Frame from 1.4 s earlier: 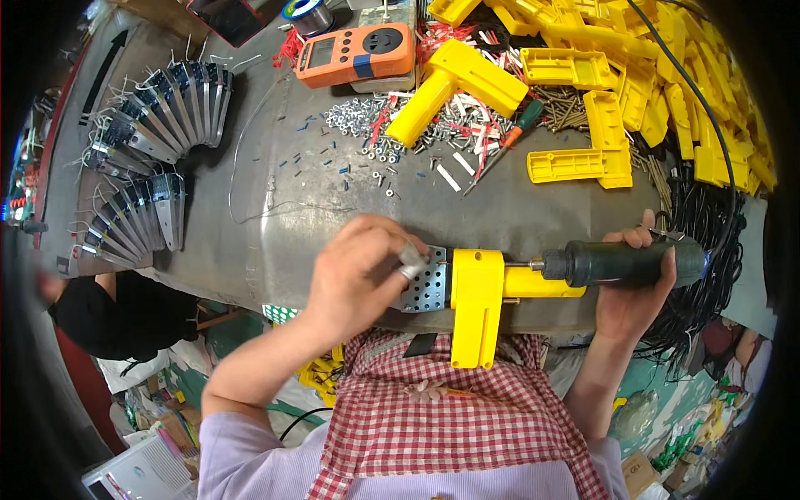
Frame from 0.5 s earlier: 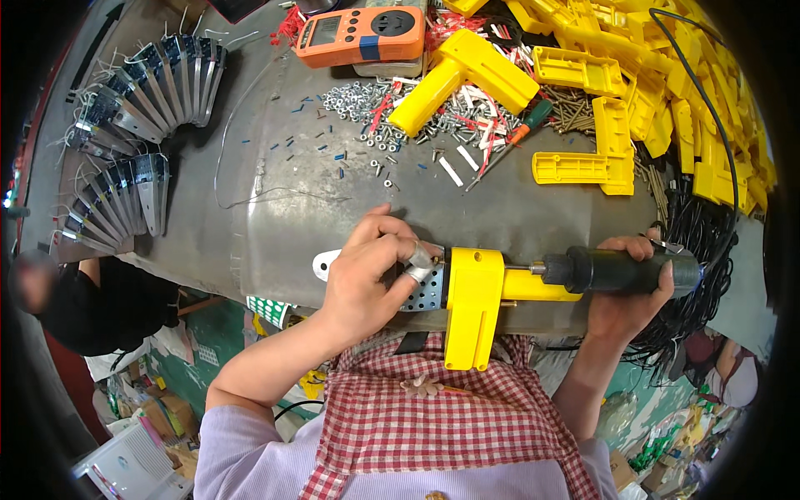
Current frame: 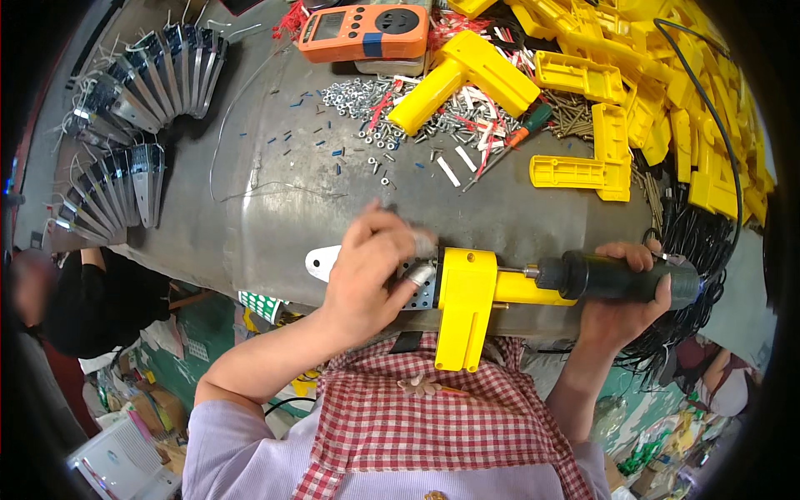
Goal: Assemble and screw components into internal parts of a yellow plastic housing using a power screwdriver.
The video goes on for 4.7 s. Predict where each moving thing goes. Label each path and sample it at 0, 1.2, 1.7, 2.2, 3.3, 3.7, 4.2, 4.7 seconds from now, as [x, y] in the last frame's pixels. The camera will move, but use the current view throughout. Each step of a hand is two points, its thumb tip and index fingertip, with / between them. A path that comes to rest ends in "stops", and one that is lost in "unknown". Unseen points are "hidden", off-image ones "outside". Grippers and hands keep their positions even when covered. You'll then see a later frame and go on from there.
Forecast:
dark green power screwdriver: [615, 279] [621, 306] [615, 306] [616, 300] stops
assembled yellow welder with plate and cord: [466, 285] [472, 274] [475, 272] [475, 272] [470, 270] stops
left hand: [417, 272]/[414, 265] [429, 296]/[437, 219] [421, 262]/[421, 193] [377, 203]/[387, 191] [415, 292]/[411, 285] [415, 295]/[424, 273] stops
right hand: [669, 282]/[657, 243] [672, 311]/[666, 266] [665, 310]/[660, 266] [667, 302]/[658, 257] stops

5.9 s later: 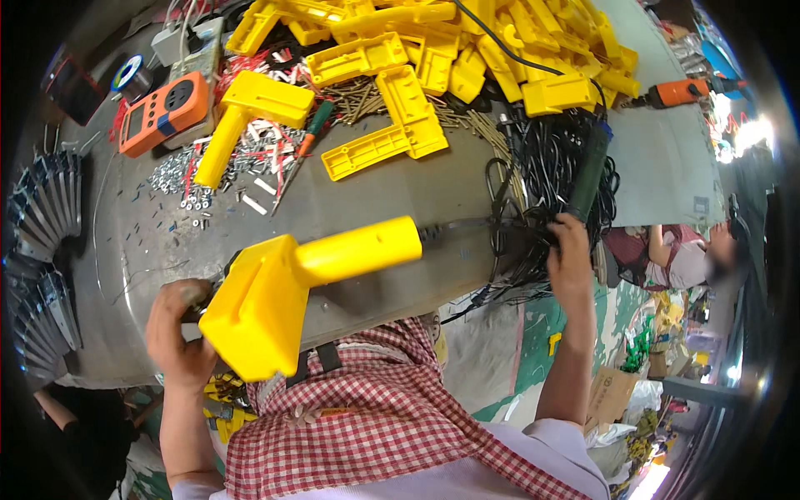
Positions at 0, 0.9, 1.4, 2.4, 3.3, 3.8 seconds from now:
assembled yellow welder with plate and cord: [265, 300] [162, 264] [97, 261] stops
green dotted sticker sheet: [174, 383] [174, 383] [174, 383] [213, 374] [224, 353] hidden
left hand: [216, 307]/[198, 292] [129, 317]/[122, 291] [108, 342]/[97, 334] [236, 393]/[232, 372] [228, 381]/[210, 364] [203, 393]/[191, 384]
right hand: [550, 243]/[552, 222] [392, 178]/[389, 159] [185, 60]/[194, 62] [223, 377]/[208, 368] [221, 366]/[214, 366] [117, 247]/[117, 235]

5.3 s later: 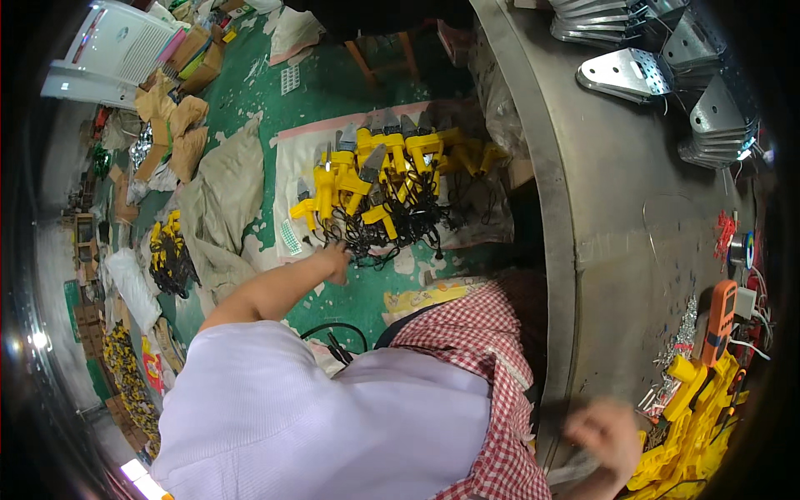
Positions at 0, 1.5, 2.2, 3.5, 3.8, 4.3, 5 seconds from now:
yellow plastic housing half: [650, 461] [650, 461] [650, 461] [658, 411] [655, 413] [645, 426] [650, 458]
perforated metal heating plate: hidden [599, 383] [602, 399] [597, 404] stops
black spacer gasket: hidden [705, 406] [607, 449] [597, 439] stops
left hand: [341, 276]/[345, 251] [578, 399]/[629, 393] [589, 431]/[616, 429] [645, 400]/[652, 376] [644, 410]/[655, 384] [624, 434]/[646, 402] [633, 475]/[651, 454]
right hand: [567, 431]/[573, 428] [692, 413]/[694, 411] [582, 450]/[616, 444] [623, 457]/[628, 455] [622, 455]/[626, 451] [627, 467]/[639, 465] outside

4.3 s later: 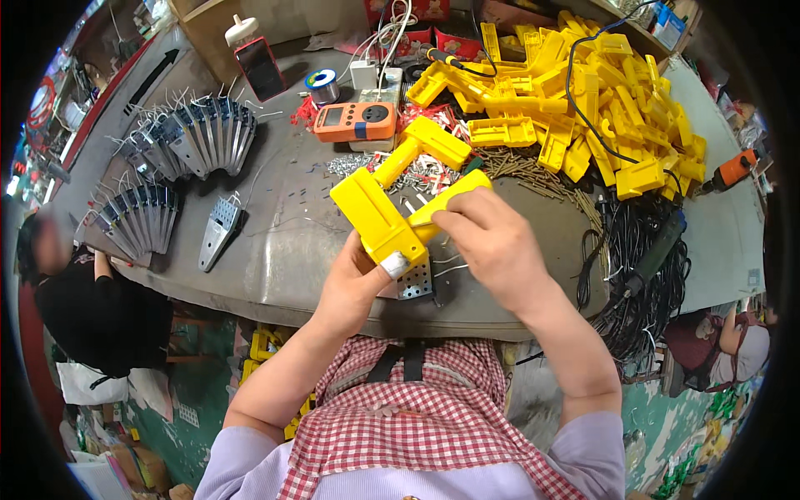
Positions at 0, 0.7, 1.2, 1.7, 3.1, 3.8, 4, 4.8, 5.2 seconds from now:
dark green power screwdriver: [655, 252] [655, 252] [655, 252] [655, 252] [593, 253] [572, 266] stops
yellow plastic housing half: [394, 227] [421, 212] [418, 191] [473, 251] [455, 258] [446, 257] [453, 257] [445, 250] [445, 250]
perforated metal heating plate: [402, 280] [402, 280] [402, 280] [383, 279] stops
left hand: [398, 255]/[390, 222] [419, 241]/[437, 203] [432, 228]/[415, 196] [429, 297]/[430, 241] [428, 311]/[428, 257] [423, 311]/[423, 255] [432, 315]/[428, 254] [325, 233]/[321, 206] [316, 243]/[323, 212]
right hand: [460, 231]/[450, 216] [491, 225]/[479, 200] [479, 234]/[476, 201] [504, 282]/[488, 246] [614, 226]/[597, 211] [606, 239]/[589, 220] [605, 243]/[588, 222] stops

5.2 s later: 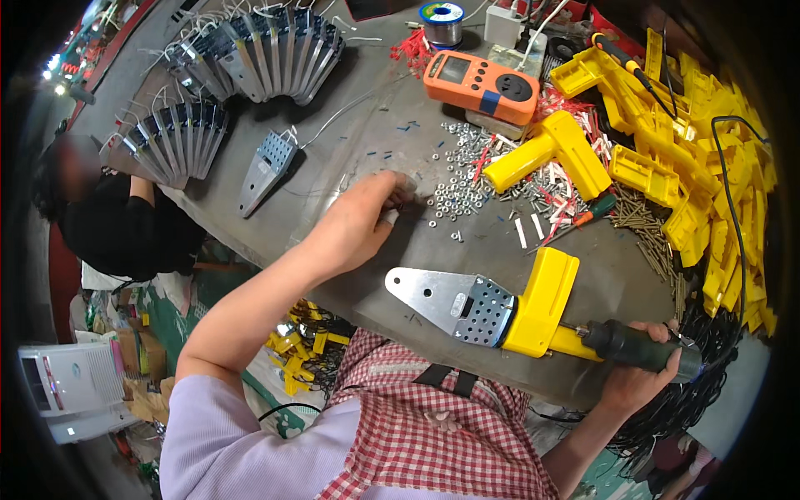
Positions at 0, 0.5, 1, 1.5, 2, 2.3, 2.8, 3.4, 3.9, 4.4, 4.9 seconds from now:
dark green power screwdriver: [640, 350] [642, 344] [637, 345] [635, 350] [643, 353] [642, 349] [647, 373] [635, 380] [643, 389] [629, 382] [626, 376]
perforated metal heating plate: [455, 304] [455, 304] [455, 304] [452, 303] [448, 302] [446, 303] [458, 292] stops
black spacer gasket: [511, 322] [511, 322] [511, 322] [504, 317] [502, 319] [499, 321] hidden hidden hidden hidden [501, 306]
left hand: [387, 221]/[407, 187] [417, 233]/[430, 212] [428, 251]/[437, 234] [475, 299]/[475, 291] [477, 307]/[486, 296] [471, 312]/[497, 301] [497, 343]/[528, 281] [483, 335]/[524, 279] [482, 334]/[525, 281] [496, 343]/[528, 280] [442, 245]/[455, 239]
right hand: [675, 350]/[675, 319] [677, 348]/[677, 315] [674, 346]/[668, 316] [674, 354]/[670, 325] [682, 358]/[679, 330] [681, 353]/[677, 326] [685, 382]/[688, 346] [673, 392]/[680, 354] [679, 401]/[688, 361] [666, 396]/[674, 360] [664, 388]/[671, 348]

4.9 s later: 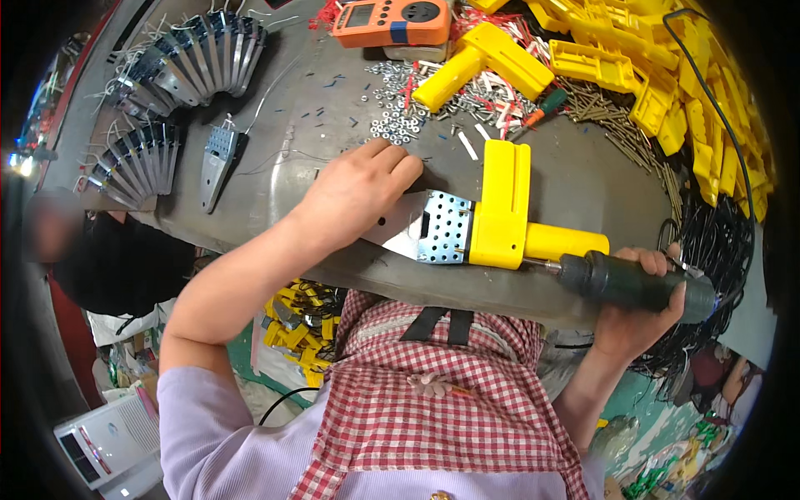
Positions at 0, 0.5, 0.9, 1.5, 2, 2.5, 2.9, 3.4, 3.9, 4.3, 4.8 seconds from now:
dark green power screwdriver: [635, 285] [634, 289] [633, 286] [621, 290] [737, 256] stops
yellow plastic housing half: [504, 217] [505, 222] [500, 220] [469, 211] [487, 193] [474, 260] stops
perforated metal heating plate: [419, 226] [416, 225] [409, 225] [400, 218] [372, 230] [419, 230] stops
black spacer gasket: [471, 232] [470, 236] [464, 235] [445, 225] [454, 228] [469, 232] [469, 232] [469, 232] hidden hidden hidden
black power cord: hidden hidden hidden hidden hidden [753, 256] [664, 183] [664, 186] [666, 167] [664, 170] [661, 172]
white insulating sleeves: hidden [477, 141] [477, 141] [477, 141] [477, 141] [477, 141] [481, 139] [466, 155] [484, 149] [482, 149] [479, 158]
left hand: [393, 184]/[403, 174] [440, 261]/[437, 257] [435, 265]/[440, 246] [416, 260]/[424, 245] [365, 211]/[366, 177] [561, 371]/[610, 322] [456, 157]/[477, 137] [453, 162]/[465, 140] [499, 183]/[499, 162] [496, 180]/[491, 154] [495, 197]/[487, 170]
right hand: [681, 290]/[676, 243] [680, 290]/[673, 251] [681, 290]/[673, 255] [668, 298]/[663, 265] [643, 272]/[657, 270] [763, 274]/[750, 230] [550, 170]/[542, 161] [550, 211]/[549, 196] [540, 200]/[538, 180] [529, 202]/[525, 181] [547, 193]/[542, 183]

